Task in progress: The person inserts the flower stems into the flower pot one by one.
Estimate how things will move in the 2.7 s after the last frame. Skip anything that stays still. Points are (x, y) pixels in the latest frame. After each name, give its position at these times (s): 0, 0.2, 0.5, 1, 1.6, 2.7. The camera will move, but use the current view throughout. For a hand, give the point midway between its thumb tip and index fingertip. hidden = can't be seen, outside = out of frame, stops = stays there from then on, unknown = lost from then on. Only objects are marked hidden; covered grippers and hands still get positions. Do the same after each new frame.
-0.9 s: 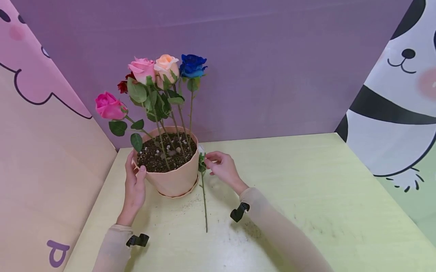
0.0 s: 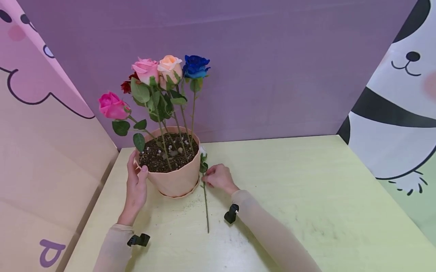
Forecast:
white rose with green stem: (205, 185) (205, 185) (206, 185) (210, 182) (213, 165) (219, 103)
right hand: (212, 176) (212, 177) (212, 177) (217, 172) (223, 158) (224, 110)

